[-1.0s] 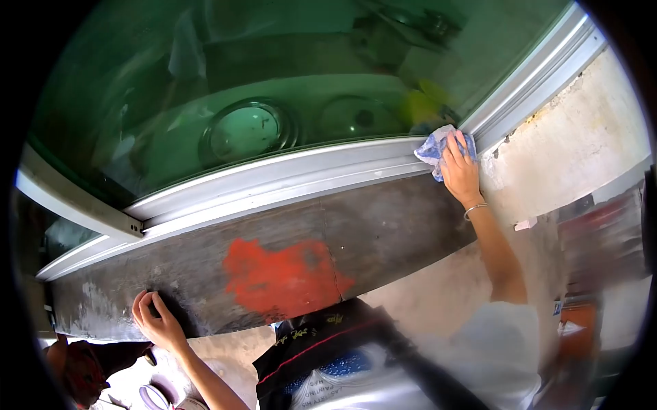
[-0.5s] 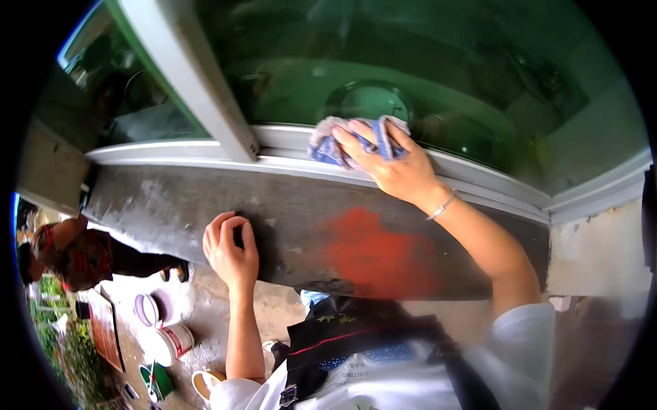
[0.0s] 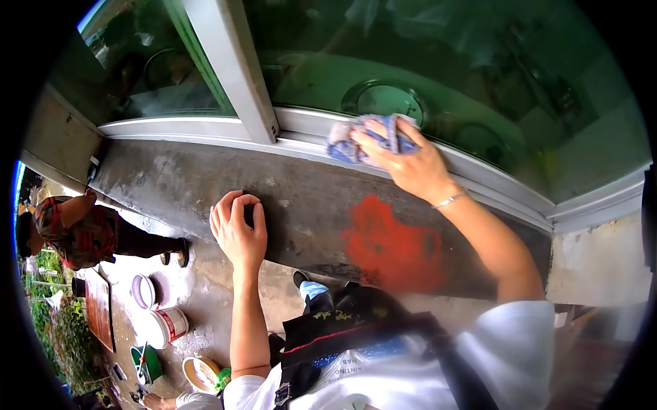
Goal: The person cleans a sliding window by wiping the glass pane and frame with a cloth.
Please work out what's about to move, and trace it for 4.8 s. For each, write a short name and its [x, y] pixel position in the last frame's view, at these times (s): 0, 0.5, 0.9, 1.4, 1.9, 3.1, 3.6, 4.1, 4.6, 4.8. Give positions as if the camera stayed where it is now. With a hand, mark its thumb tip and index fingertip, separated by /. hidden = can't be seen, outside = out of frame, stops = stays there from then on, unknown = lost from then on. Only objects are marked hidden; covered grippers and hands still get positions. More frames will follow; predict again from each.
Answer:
blue and white cleaning cloth: [368, 139] [515, 202] [392, 151] [385, 173] [533, 242] [460, 156] [309, 164] [284, 159] [164, 189] [125, 209]
left hand: [255, 202]/[252, 199] [260, 204]/[254, 198] [262, 202]/[255, 197] [261, 203]/[255, 197] [261, 202]/[254, 197] [248, 211]/[240, 214] [181, 309]/[170, 304] [86, 335]/[86, 344] [88, 321]/[92, 331] [104, 322]/[108, 329]
right hand: [396, 157]/[378, 141] [520, 208]/[513, 197] [397, 169]/[389, 157] [392, 187]/[386, 180] [549, 236]/[552, 227] [465, 169]/[467, 152] [310, 161]/[307, 149] [268, 149]/[270, 141] [160, 188]/[163, 178] [124, 209]/[123, 199]

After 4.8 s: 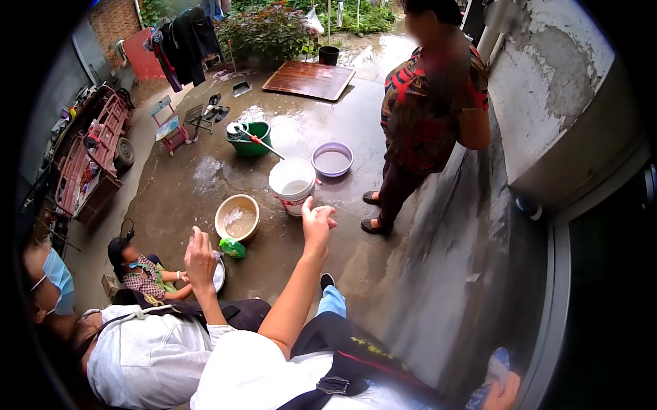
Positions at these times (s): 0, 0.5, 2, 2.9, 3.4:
blue and white cleaning cloth: [494, 373] [408, 211] [309, 145] stops
left hand: [328, 205]/[311, 194] [302, 183]/[291, 180] [284, 286]/[286, 287] [295, 277]/[294, 278] [293, 268]/[293, 268]
right hand: [496, 382]/[504, 370] [419, 208]/[418, 199] [306, 131]/[301, 134] [309, 134]/[303, 136] [313, 131]/[308, 133]

